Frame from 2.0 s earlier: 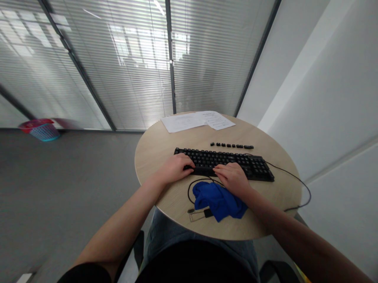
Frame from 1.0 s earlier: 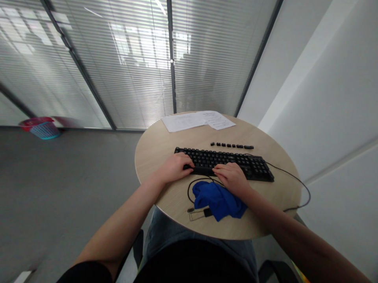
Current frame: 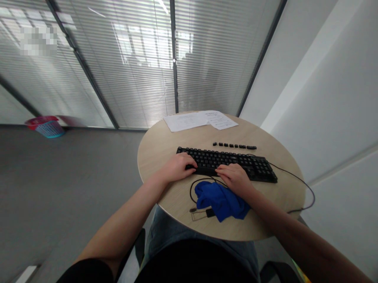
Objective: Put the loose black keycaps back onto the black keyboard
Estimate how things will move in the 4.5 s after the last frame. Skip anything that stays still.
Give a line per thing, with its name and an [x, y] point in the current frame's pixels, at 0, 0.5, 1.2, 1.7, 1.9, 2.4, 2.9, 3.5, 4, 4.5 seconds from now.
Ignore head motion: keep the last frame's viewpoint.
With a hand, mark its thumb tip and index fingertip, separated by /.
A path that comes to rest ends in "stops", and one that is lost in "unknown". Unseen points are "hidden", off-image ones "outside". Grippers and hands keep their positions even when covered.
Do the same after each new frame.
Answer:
long black spacebar keycap: [206, 170] [206, 170] [204, 156] [207, 165] [207, 166] [207, 169] [207, 168] [207, 169] [206, 169] [203, 168]
left hand: [194, 170]/[196, 170] [195, 171]/[196, 170] [192, 153]/[190, 157] [196, 165]/[195, 164] [197, 166]/[197, 166] [197, 167]/[197, 169] [198, 170]/[199, 169] [199, 170]/[197, 173] [198, 168]/[194, 170] [185, 160]/[187, 160]
right hand: [219, 174]/[215, 173] [220, 172]/[215, 171] [219, 161]/[217, 159] [219, 169]/[218, 165] [220, 171]/[217, 168] [220, 171]/[215, 169] [221, 172]/[215, 170] [217, 173]/[216, 174] [224, 170]/[217, 171] [232, 161]/[224, 160]

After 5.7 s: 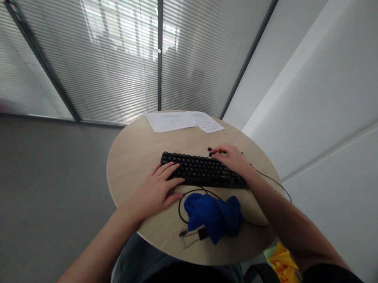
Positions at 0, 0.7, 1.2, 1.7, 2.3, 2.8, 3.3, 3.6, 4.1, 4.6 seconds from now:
small black keycap: [211, 154] [214, 178] [213, 180] [213, 180] [213, 180] [206, 180] stops
small black keycap: [210, 149] [210, 149] [210, 149] [210, 149] [210, 149] [210, 149] [209, 148] [210, 146] [222, 178] [220, 180]
left hand: [179, 194]/[185, 180] [180, 191]/[182, 174] [180, 190]/[181, 174] [181, 189]/[181, 173] [179, 188]/[180, 173] stops
right hand: [212, 156]/[210, 154] [213, 182]/[212, 181] [214, 182]/[211, 182] [214, 183]/[214, 185] [224, 181]/[213, 182] [225, 172]/[216, 174] [211, 149]/[209, 148] [212, 148]/[210, 147] [222, 182]/[221, 180] [219, 183]/[218, 183]

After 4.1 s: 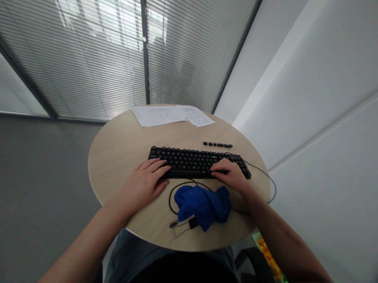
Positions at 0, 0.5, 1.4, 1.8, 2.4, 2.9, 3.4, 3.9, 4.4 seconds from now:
small black keycap: [212, 171] [210, 173] [210, 175] [203, 173] stops
small black keycap: [206, 143] [206, 143] [206, 143] [206, 143] [206, 143] [206, 143] [204, 142] [222, 169] [215, 172]
left hand: [167, 181]/[171, 168] [167, 181]/[170, 169] [110, 154]/[122, 145] [119, 152]/[129, 145] [154, 164]/[156, 165] [153, 163]/[155, 163] [139, 156]/[144, 153] [147, 159]/[149, 156] [147, 159]/[148, 156]
right hand: [212, 174]/[211, 173] [209, 175]/[209, 176] [211, 177]/[209, 177] [225, 163]/[217, 162] [219, 173]/[210, 175] [215, 146]/[212, 145] [206, 144]/[205, 143] [224, 171]/[224, 168] [216, 176]/[214, 173]

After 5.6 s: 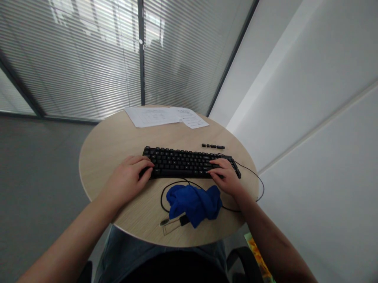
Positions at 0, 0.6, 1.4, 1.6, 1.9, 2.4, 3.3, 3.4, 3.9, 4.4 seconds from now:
small black keycap: [204, 145] [204, 145] [207, 144] [216, 166] [215, 170] [211, 171] [211, 173] [210, 173] [212, 172] [207, 172]
right hand: [211, 173]/[208, 174] [215, 162]/[211, 161] [207, 148]/[207, 146] [215, 164]/[217, 162] [216, 173]/[215, 169] [210, 174]/[210, 173] stops

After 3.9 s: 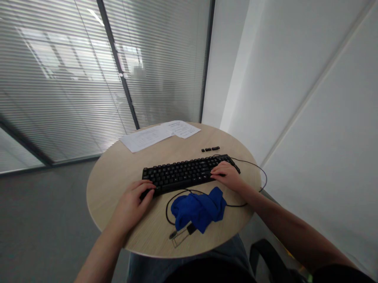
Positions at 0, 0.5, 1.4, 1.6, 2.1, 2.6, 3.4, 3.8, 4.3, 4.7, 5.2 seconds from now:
small black keycap: [203, 150] [203, 150] [203, 150] [203, 150] [206, 148] [218, 171] [217, 174] stops
right hand: [210, 176]/[211, 176] [211, 177]/[211, 178] [210, 152]/[207, 152] [206, 150]/[205, 149] [208, 150]/[205, 149] [219, 174]/[218, 173] [219, 176]/[217, 178] [220, 176]/[218, 179] [224, 179]/[221, 182] [224, 173]/[218, 175] [210, 149]/[208, 149]

